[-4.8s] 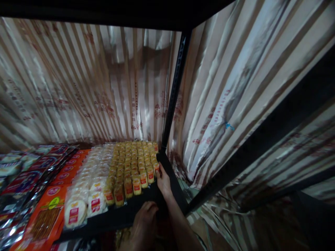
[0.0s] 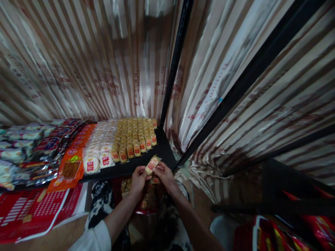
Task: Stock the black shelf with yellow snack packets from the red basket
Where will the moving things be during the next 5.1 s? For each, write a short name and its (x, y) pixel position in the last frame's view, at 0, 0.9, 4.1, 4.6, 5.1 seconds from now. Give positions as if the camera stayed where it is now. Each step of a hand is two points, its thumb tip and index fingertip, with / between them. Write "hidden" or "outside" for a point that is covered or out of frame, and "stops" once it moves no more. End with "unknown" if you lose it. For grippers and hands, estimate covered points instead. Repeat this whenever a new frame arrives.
yellow snack packet: (152, 165) hidden (155, 126) stops
left hand: (149, 169)/(146, 169) (159, 137)/(161, 130) unknown

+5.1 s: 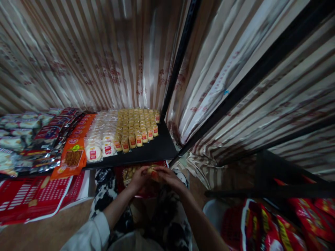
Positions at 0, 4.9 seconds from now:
yellow snack packet: (153, 173) (159, 119)

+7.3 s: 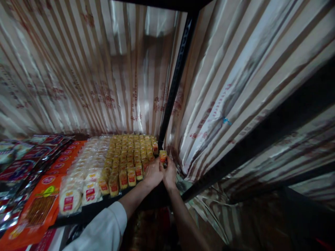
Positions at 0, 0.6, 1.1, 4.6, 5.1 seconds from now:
yellow snack packet: (163, 157) (156, 147) (156, 145) (155, 151) (155, 151)
yellow snack packet: hidden hidden hidden (149, 243) (156, 209)
left hand: (161, 164)/(163, 158) (159, 157)/(160, 152) (159, 157)/(162, 152) unknown
right hand: (162, 162)/(165, 155) (159, 154)/(159, 148) (159, 154)/(158, 148) (156, 249)/(147, 225) (158, 213)/(160, 198)

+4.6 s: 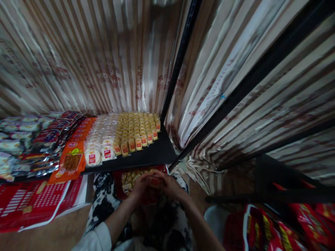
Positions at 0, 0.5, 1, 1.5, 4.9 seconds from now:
yellow snack packet: (154, 181) (160, 162) (164, 146) (163, 129) (159, 130)
right hand: (159, 183)/(153, 171) (161, 163)/(162, 156) (165, 146)/(166, 140) (164, 130)/(166, 126) (148, 179)/(145, 177)

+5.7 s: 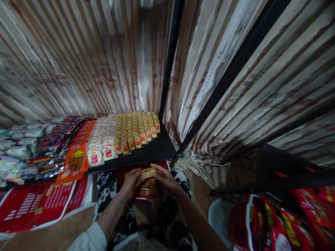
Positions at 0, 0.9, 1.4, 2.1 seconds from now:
yellow snack packet: (148, 174) (158, 158) (163, 137) (159, 130)
left hand: (141, 171)/(141, 170) (156, 161)/(154, 160) (156, 149)/(159, 145) (157, 142)/(158, 136)
right hand: (153, 175)/(150, 166) (160, 162)/(159, 161) (164, 139)/(165, 135) (160, 133)/(159, 128)

